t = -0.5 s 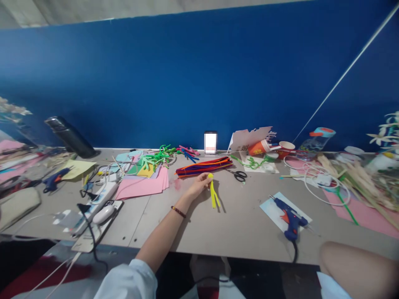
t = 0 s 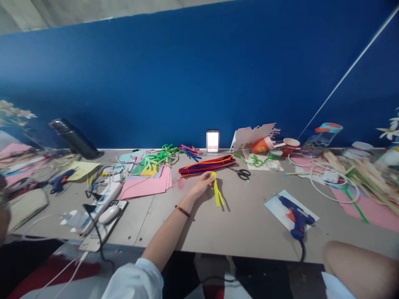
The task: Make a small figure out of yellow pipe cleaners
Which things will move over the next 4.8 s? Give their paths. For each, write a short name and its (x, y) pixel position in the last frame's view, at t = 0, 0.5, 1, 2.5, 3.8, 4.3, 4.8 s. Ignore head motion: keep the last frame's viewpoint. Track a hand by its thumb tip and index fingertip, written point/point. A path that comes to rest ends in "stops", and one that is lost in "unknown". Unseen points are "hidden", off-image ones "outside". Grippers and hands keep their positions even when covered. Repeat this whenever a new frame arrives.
yellow pipe cleaner figure: (216, 187) (216, 186) (223, 188) (221, 180) stops

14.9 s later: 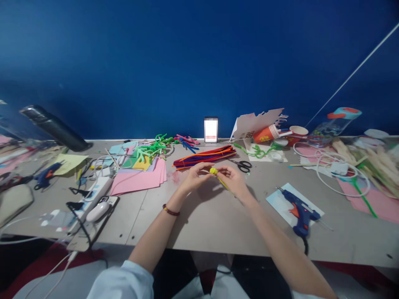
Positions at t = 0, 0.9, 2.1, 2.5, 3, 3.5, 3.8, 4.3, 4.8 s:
yellow pipe cleaner figure: (221, 181) (224, 183) (215, 184) (214, 189) (215, 190) (215, 191) (215, 190) (215, 189) (216, 186)
left hand: (214, 175)/(214, 166) (215, 176)/(215, 167) (217, 173)/(218, 177) (218, 178)/(219, 182) (219, 179)/(220, 185) (218, 180)/(220, 185) (218, 179)/(220, 184) (219, 180)/(221, 184) (221, 177)/(222, 179)
right hand: (216, 173)/(217, 171) (216, 172)/(217, 173) (224, 168)/(218, 164) (220, 173)/(213, 171) (220, 175)/(213, 174) (223, 172)/(215, 174) (221, 174)/(214, 173) (222, 172)/(218, 168) (221, 170)/(217, 169)

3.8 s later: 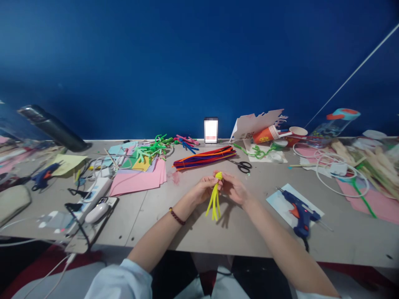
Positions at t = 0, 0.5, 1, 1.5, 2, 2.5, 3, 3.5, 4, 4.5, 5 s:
yellow pipe cleaner figure: (215, 191) (215, 190) (216, 187) (215, 187) (212, 184) (211, 182) (212, 180) (216, 177) (211, 168) (216, 170) (217, 174)
left hand: (219, 180)/(220, 185) (219, 180)/(221, 184) (221, 178)/(222, 179) (221, 176)/(221, 180) (219, 173)/(219, 176) (220, 173)/(221, 176) (214, 172)/(216, 167) (214, 171)/(216, 169) (214, 172)/(214, 175) (217, 173)/(218, 175) (216, 177)/(218, 174)
right hand: (221, 175)/(215, 173) (222, 173)/(219, 168) (221, 171)/(217, 170) (222, 171)/(219, 170) (221, 170)/(218, 168) (220, 172)/(217, 168) (223, 167)/(220, 162) (211, 178)/(212, 181) (212, 176)/(212, 186) (220, 172)/(218, 163) (219, 176)/(217, 172)

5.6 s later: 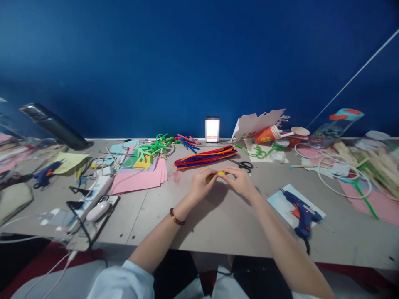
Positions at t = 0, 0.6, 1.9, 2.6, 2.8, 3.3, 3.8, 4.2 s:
yellow pipe cleaner figure: (219, 174) (216, 174) (216, 174) (217, 173) (217, 173) (210, 180) (214, 174) (210, 181)
right hand: (220, 175)/(218, 174) (221, 172)/(219, 169) (219, 173)/(220, 173) (219, 173)/(220, 174) (219, 173)/(220, 172) (218, 175)/(217, 169) stops

